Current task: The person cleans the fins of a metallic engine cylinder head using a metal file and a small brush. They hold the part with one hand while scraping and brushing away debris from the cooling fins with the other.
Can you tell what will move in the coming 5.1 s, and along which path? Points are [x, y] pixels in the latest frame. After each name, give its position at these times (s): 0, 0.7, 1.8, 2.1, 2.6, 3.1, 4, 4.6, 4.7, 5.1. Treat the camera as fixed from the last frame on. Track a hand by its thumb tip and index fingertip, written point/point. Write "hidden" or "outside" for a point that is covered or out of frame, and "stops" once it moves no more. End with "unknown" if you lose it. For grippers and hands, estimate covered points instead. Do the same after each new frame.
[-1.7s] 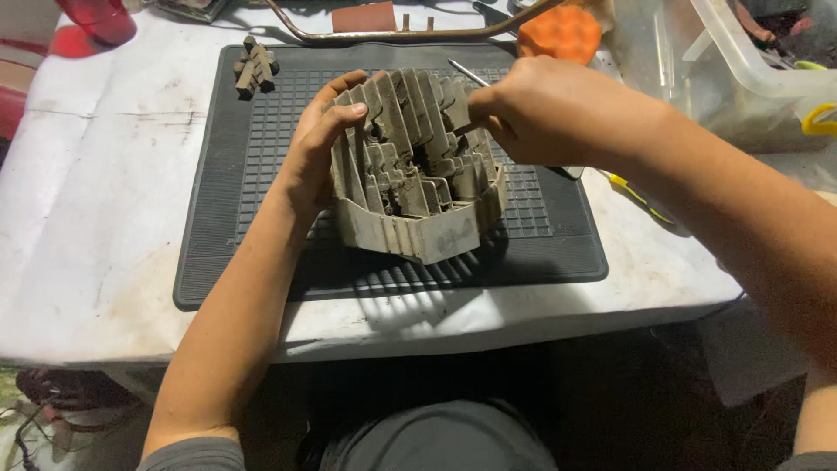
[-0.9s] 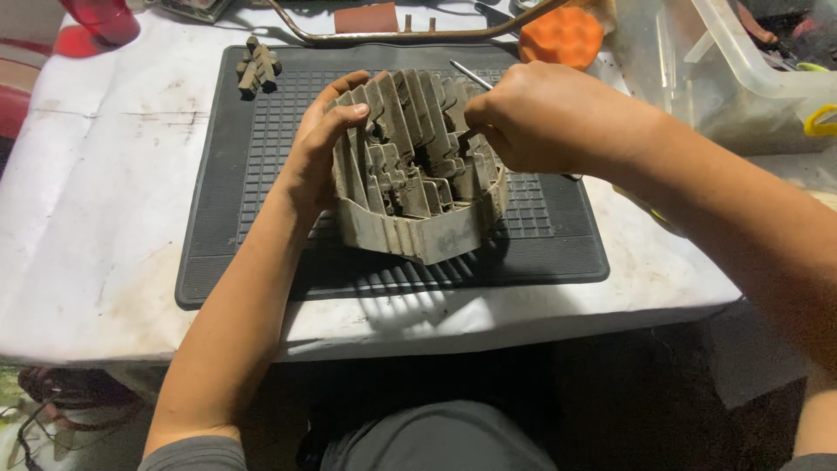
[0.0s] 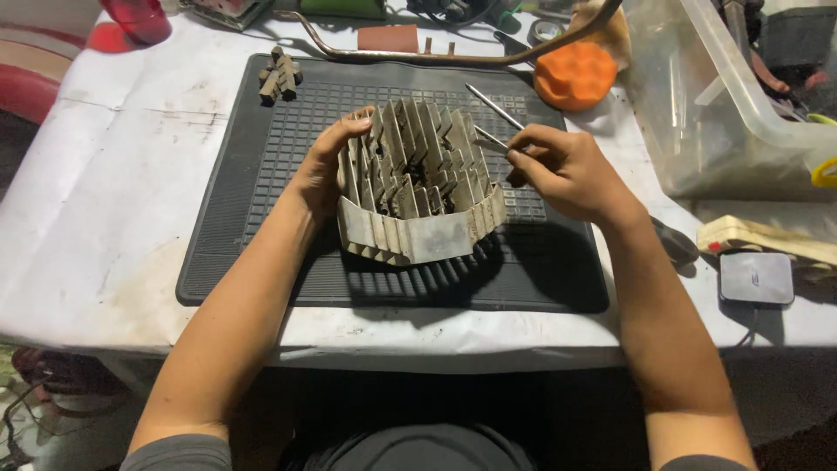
flat metal file: [526, 152] [500, 164] hidden hidden [466, 155] [471, 155] hidden hidden hidden [487, 170]
right hand: [509, 157]/[503, 156] [507, 170]/[500, 162] [495, 164]/[489, 160] [494, 155]/[487, 160] [519, 157]/[507, 172] [500, 158]/[471, 167] [488, 165]/[480, 166] [487, 177]/[478, 180] [497, 178]/[487, 182] [503, 165]/[516, 175]

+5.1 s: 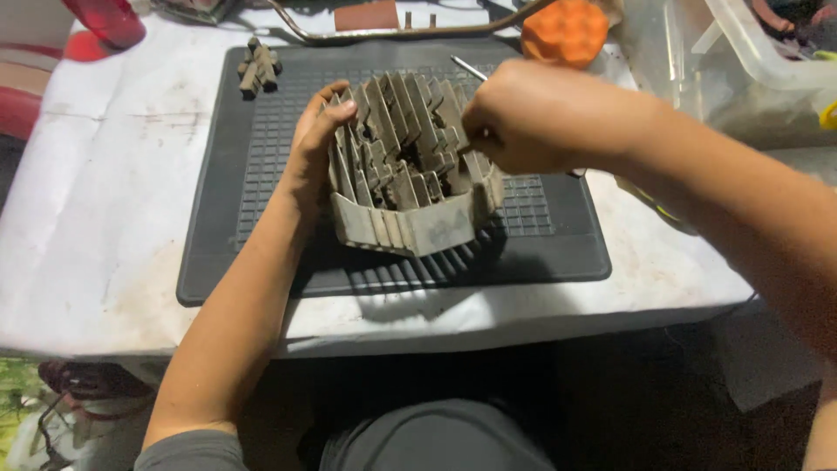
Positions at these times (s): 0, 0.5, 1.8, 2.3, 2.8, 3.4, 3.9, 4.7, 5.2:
flat metal file: [472, 145] [450, 149] [457, 149] hidden hidden hidden hidden hidden [458, 95]
right hand: [488, 139]/[502, 148] [476, 148]/[482, 153] [479, 145]/[491, 153] [476, 163]/[472, 162] [471, 150]/[468, 151] [464, 143]/[461, 154] [461, 134]/[463, 138] [472, 148]/[462, 149] [482, 87]/[469, 96]

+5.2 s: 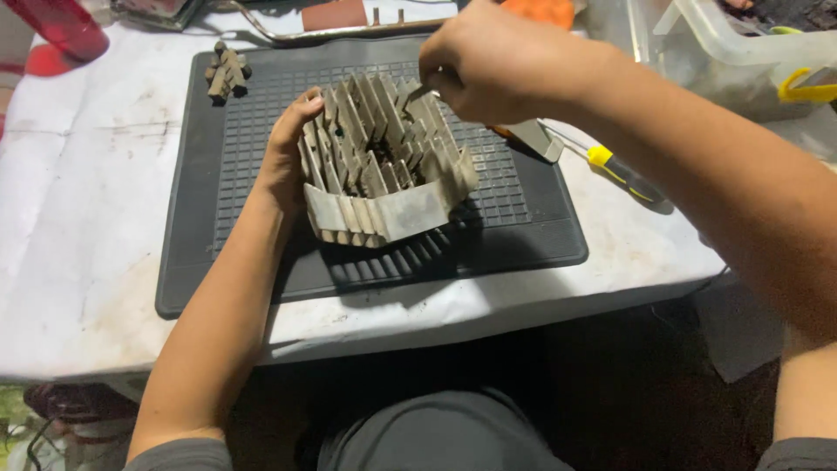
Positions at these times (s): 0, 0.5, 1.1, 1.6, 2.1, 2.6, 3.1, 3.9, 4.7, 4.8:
flat metal file: [424, 89] [417, 131] hidden hidden hidden hidden [441, 114] hidden hidden [419, 131]
left hand: [317, 103]/[323, 92] [321, 103]/[327, 103] [318, 105]/[323, 107] [316, 104]/[322, 91] [317, 104]/[320, 94] [317, 104]/[322, 93] [320, 105]/[337, 103] [320, 103]/[340, 101] [316, 106]/[328, 102] [314, 103]/[319, 92]
right hand: [447, 79]/[435, 89] [434, 124]/[436, 130] [414, 135]/[419, 134] [442, 135]/[439, 139] [445, 125]/[441, 134] [452, 132]/[450, 141] [459, 104]/[480, 109] [418, 120]/[420, 129] [433, 118]/[433, 128] [438, 115]/[427, 136]

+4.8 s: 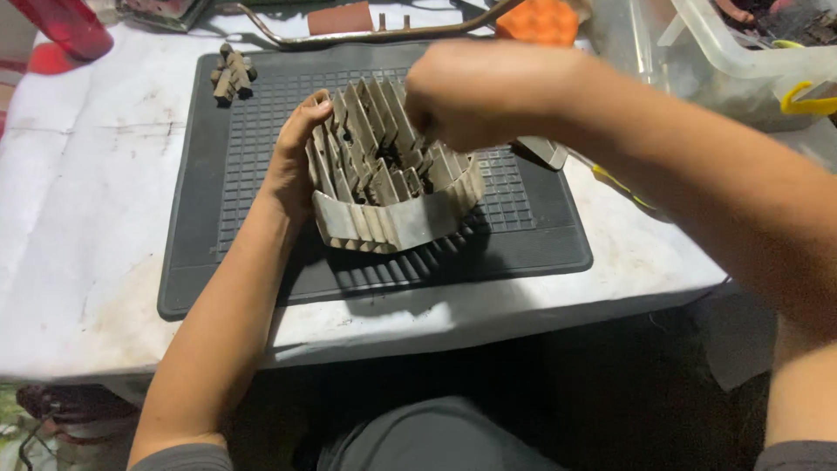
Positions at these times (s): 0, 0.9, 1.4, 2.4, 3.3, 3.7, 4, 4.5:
flat metal file: [429, 136] [475, 88] [448, 99] [401, 106] [410, 109] [410, 35] [403, 71] [405, 106]
left hand: [325, 106]/[329, 94] [328, 115]/[323, 97] [325, 121]/[315, 94] [325, 120]/[317, 96] [335, 121]/[327, 94] stops
right hand: [450, 120]/[436, 140] [479, 98]/[475, 98] [467, 105]/[460, 107] [411, 96]/[412, 105] [436, 95]/[428, 103] [418, 32]/[419, 43] [423, 65]/[421, 74] [421, 85]/[426, 91]

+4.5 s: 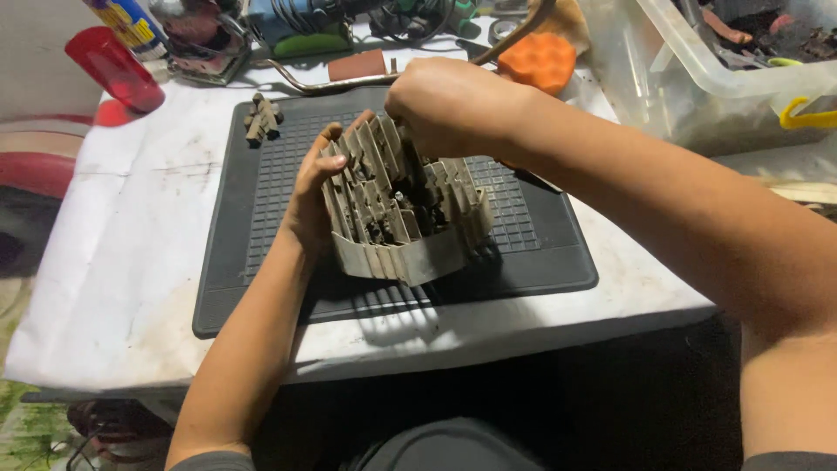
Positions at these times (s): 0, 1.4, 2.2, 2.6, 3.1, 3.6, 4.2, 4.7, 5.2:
flat metal file: [405, 141] [407, 152] [414, 71] [419, 136] hidden hidden hidden hidden hidden
right hand: [418, 123]/[424, 128] [424, 131]/[426, 133] [425, 64]/[437, 74] [432, 128]/[436, 136] [417, 137]/[424, 135] [425, 132]/[424, 142] [425, 142]/[428, 150] [426, 151]/[428, 158] [441, 160]/[438, 167]

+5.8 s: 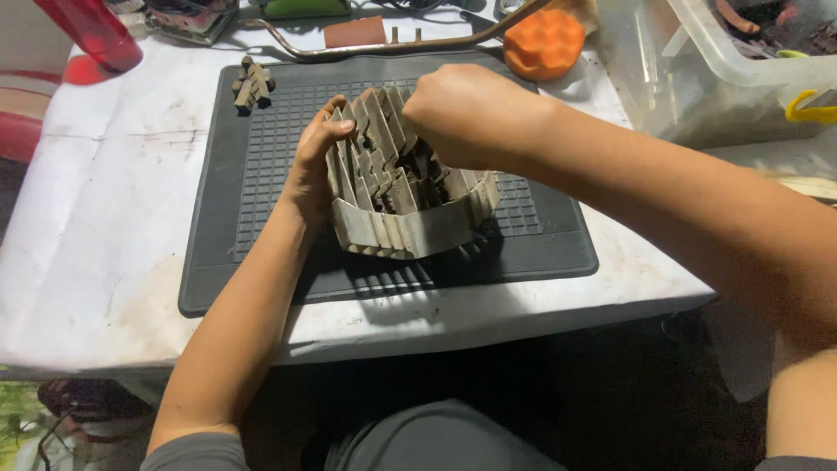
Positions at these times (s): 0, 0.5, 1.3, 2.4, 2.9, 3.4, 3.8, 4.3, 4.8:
finned metal cylinder head: [409, 173] [409, 174] [414, 176] [412, 177] [414, 174] [411, 174] [409, 173] [410, 177] [395, 159]
flat metal file: hidden hidden hidden hidden [433, 149] [465, 132] [513, 128] [487, 131] [495, 120]
left hand: [346, 130]/[345, 106] [353, 129]/[347, 106] [342, 113]/[346, 99] [341, 110]/[348, 97] [338, 112]/[345, 100] [338, 109]/[344, 99] [332, 109]/[343, 105] [343, 123]/[338, 104] [346, 111]/[314, 66]
right hand: [453, 131]/[450, 140] [455, 155]/[453, 159] [464, 153]/[471, 160] [474, 168]/[465, 174] [444, 140]/[449, 155] [473, 128]/[452, 137] [529, 120]/[509, 122] [486, 132]/[488, 128] [497, 124]/[490, 118]

